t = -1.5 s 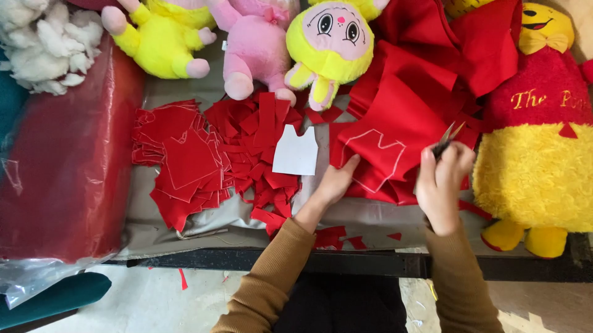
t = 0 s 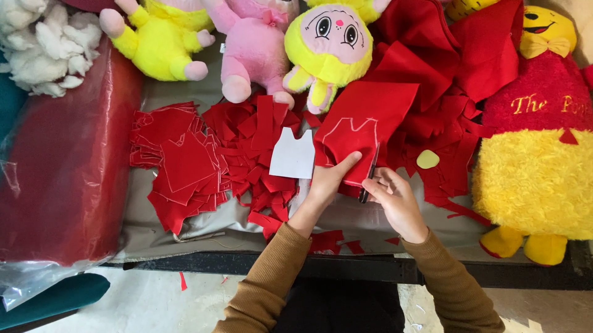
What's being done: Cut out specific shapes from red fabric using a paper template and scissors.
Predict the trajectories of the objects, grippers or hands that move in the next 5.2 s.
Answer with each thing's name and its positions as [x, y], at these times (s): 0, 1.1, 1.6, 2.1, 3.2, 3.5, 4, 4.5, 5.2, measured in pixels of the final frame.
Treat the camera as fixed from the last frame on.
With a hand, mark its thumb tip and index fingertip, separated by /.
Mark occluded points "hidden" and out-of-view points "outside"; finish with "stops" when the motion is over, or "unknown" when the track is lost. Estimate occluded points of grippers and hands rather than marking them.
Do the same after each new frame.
left hand: [365, 154]/[341, 139] [366, 154]/[351, 144] [368, 157]/[356, 148] [370, 160]/[357, 159] [375, 171]/[361, 165] [374, 165]/[364, 163] [368, 165]/[357, 185] [378, 172]/[362, 167] [374, 171]/[357, 166]
right hand: [365, 182]/[366, 175] [370, 181]/[372, 181] [371, 182]/[372, 181] [367, 190]/[367, 186] [367, 186]/[369, 185] [370, 185]/[368, 184] [380, 180]/[372, 177] [379, 182]/[372, 178] [378, 185]/[371, 182]

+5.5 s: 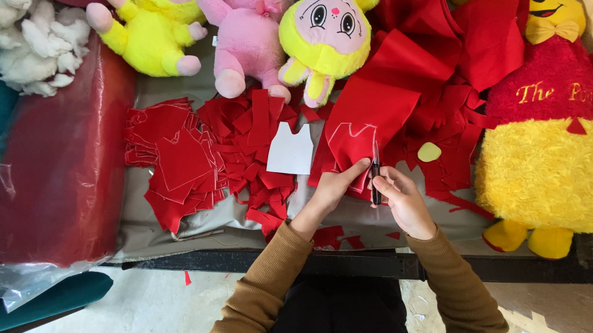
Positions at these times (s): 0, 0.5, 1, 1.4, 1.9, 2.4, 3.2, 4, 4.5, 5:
black thread snips: [376, 170] [376, 169] [377, 170] [378, 170] [376, 170] [379, 168] [379, 165] [384, 156] stops
red fabric piece with chalk vest outline: [352, 152] [353, 153] [353, 152] [354, 152] [353, 153] [356, 154] [357, 157] [362, 162] stops
left hand: [374, 167]/[358, 161] [376, 167]/[360, 161] [375, 166]/[361, 162] [375, 170]/[362, 164] [374, 171]/[362, 163] [378, 169]/[365, 162] [378, 168]/[369, 163] [384, 177]/[375, 171] [386, 180]/[376, 175] [387, 182]/[377, 175]
right hand: [376, 181]/[370, 178] [374, 178]/[369, 176] [377, 177]/[371, 175] [377, 177]/[372, 174] [375, 176]/[371, 173] [377, 172]/[373, 170] [377, 168]/[374, 166] [382, 162]/[379, 159] [384, 161]/[381, 160] [386, 162]/[383, 162]

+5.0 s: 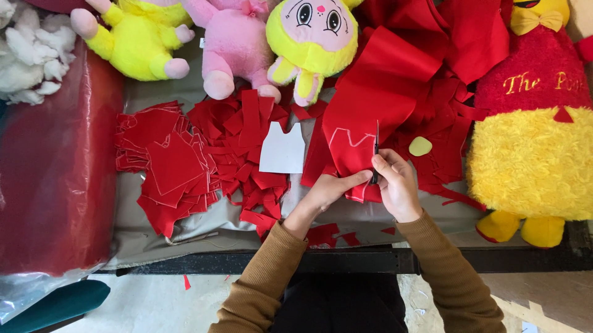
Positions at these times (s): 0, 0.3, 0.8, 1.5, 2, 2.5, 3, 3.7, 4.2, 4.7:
black thread snips: [376, 150] [381, 149] [374, 147] [376, 147] [377, 148] [372, 147] [373, 145] [375, 147] [383, 153] [386, 157]
red fabric piece with chalk vest outline: [353, 159] [351, 158] [347, 165] [349, 166] [349, 166] [351, 168] [353, 170] [354, 170] [359, 171] [360, 173]
long red fabric strip: [379, 86] [381, 87] [381, 92] [385, 90] [384, 90] [384, 92] [387, 91] [386, 92] [391, 91] [393, 91]
left hand: [376, 176]/[367, 170] [365, 172]/[355, 162] [365, 170]/[349, 161] [365, 173]/[351, 168] [367, 180]/[353, 175] [374, 182]/[354, 171] [336, 156]/[312, 122] [345, 156]/[339, 135] [358, 154]/[357, 145] [365, 162]/[368, 148]
right hand: [376, 158]/[373, 158] [382, 155]/[375, 153] [383, 147]/[389, 165] [382, 146]/[388, 163] [386, 149]/[388, 164] [378, 150]/[382, 166] [382, 147]/[382, 163] [382, 150]/[385, 167] [393, 155]/[395, 174] [397, 155]/[400, 176]

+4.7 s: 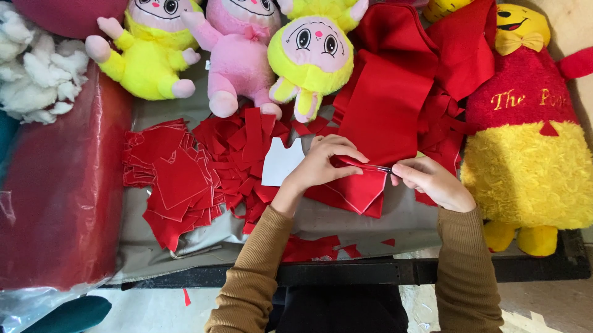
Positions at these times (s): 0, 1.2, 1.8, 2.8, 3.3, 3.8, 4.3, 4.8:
black thread snips: [383, 169] [377, 162] [378, 161] [377, 163] [372, 163] [370, 163] [364, 166] [360, 167]
left hand: [363, 174]/[365, 161] [364, 170]/[359, 124] [360, 162]/[359, 154] [359, 162]/[358, 153] [359, 165]/[359, 155] [362, 167]/[360, 158] [361, 172]/[360, 162] [362, 176]/[360, 166]
right hand: [393, 167]/[396, 187] [387, 161]/[387, 180] [389, 160]/[389, 179] [386, 164]/[391, 182] [379, 163]/[383, 180] [377, 164]/[381, 180] [372, 165]/[379, 184] [365, 168]/[370, 184]

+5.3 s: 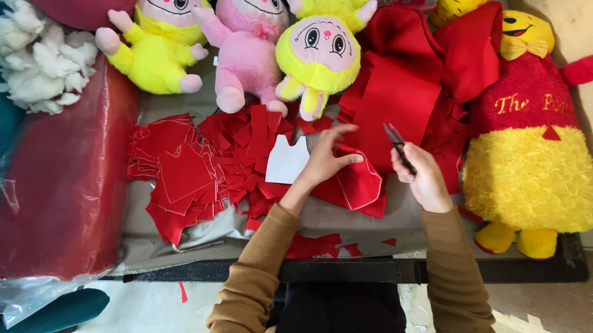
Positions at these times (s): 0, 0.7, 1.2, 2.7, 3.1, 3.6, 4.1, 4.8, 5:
black thread snips: [398, 146] [368, 173] [357, 173] [344, 170] [385, 149] [390, 152] [386, 151] [399, 151] [390, 154]
red fabric piece with chalk vest outline: [358, 180] [349, 186] [351, 190] [348, 193] [341, 182] [340, 172] [331, 166] [337, 177] [341, 184]
long red fabric strip: [395, 107] [387, 113] stops
left hand: [366, 159]/[356, 123] [335, 167]/[332, 165] [345, 174]/[341, 174] [345, 172]/[343, 164] [331, 161]/[318, 137] [324, 156]/[317, 135] [318, 153]/[320, 151] [291, 139]/[321, 159] [341, 188]/[341, 177]
right hand: [405, 147]/[390, 158] [372, 169]/[369, 189] [359, 169]/[361, 192] [345, 169]/[345, 186] [395, 151]/[380, 167] [367, 166]/[383, 166] [362, 170]/[377, 163] [370, 161]/[388, 163] [362, 169]/[379, 168]

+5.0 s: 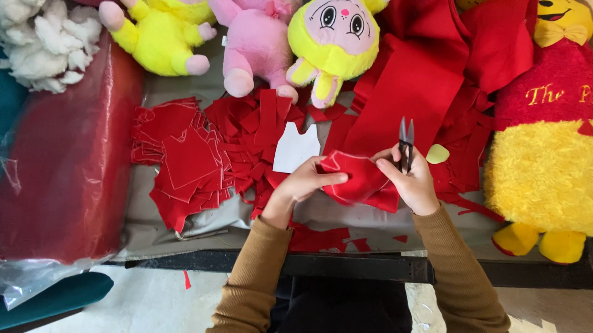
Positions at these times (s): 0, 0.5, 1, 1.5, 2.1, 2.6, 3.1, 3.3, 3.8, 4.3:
black thread snips: [406, 146] [395, 151] [411, 149] [359, 176] [355, 178] stops
red fabric piece with chalk vest outline: [353, 176] [334, 137] [362, 172] [317, 135] [329, 143] stops
left hand: [354, 179]/[354, 168] [313, 137]/[322, 135] [363, 178]/[362, 159] [323, 146]/[325, 147] [356, 161]/[345, 156] [349, 162]/[342, 157] stops
right hand: [375, 161]/[394, 160] [387, 154]/[380, 152] [387, 165]/[402, 161] [357, 189]/[355, 187] [353, 190]/[348, 189] [356, 189]/[350, 189] [354, 188]/[350, 191] stops

